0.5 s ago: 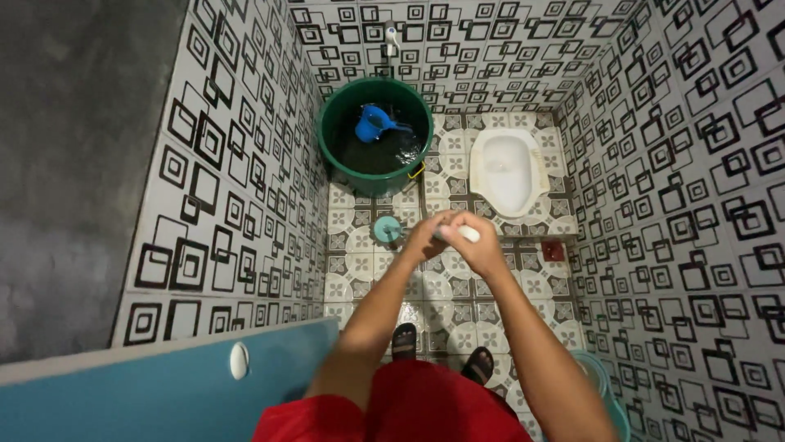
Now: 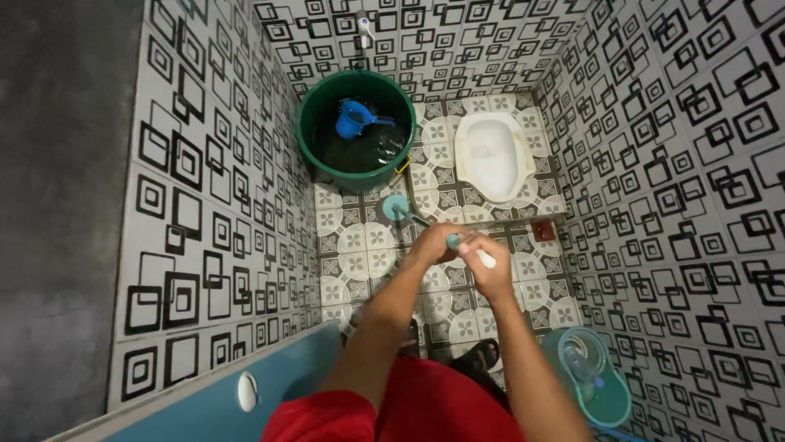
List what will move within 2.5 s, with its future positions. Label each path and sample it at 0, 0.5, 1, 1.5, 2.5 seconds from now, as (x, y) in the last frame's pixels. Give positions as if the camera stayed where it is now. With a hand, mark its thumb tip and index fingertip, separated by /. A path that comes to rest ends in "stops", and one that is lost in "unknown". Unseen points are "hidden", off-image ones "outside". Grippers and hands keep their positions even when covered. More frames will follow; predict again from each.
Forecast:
long-handled teal and white scrub brush: (424, 223) (387, 238) (450, 233) (453, 228) (393, 222)
left hand: (464, 246)/(473, 232) (428, 260)/(432, 248) (485, 252)/(498, 229) (494, 253)/(491, 245) (441, 246)/(445, 226)
right hand: (462, 249)/(465, 258) (445, 265)/(444, 267) (511, 254)/(509, 258) (520, 253)/(520, 260) (457, 254)/(455, 255)

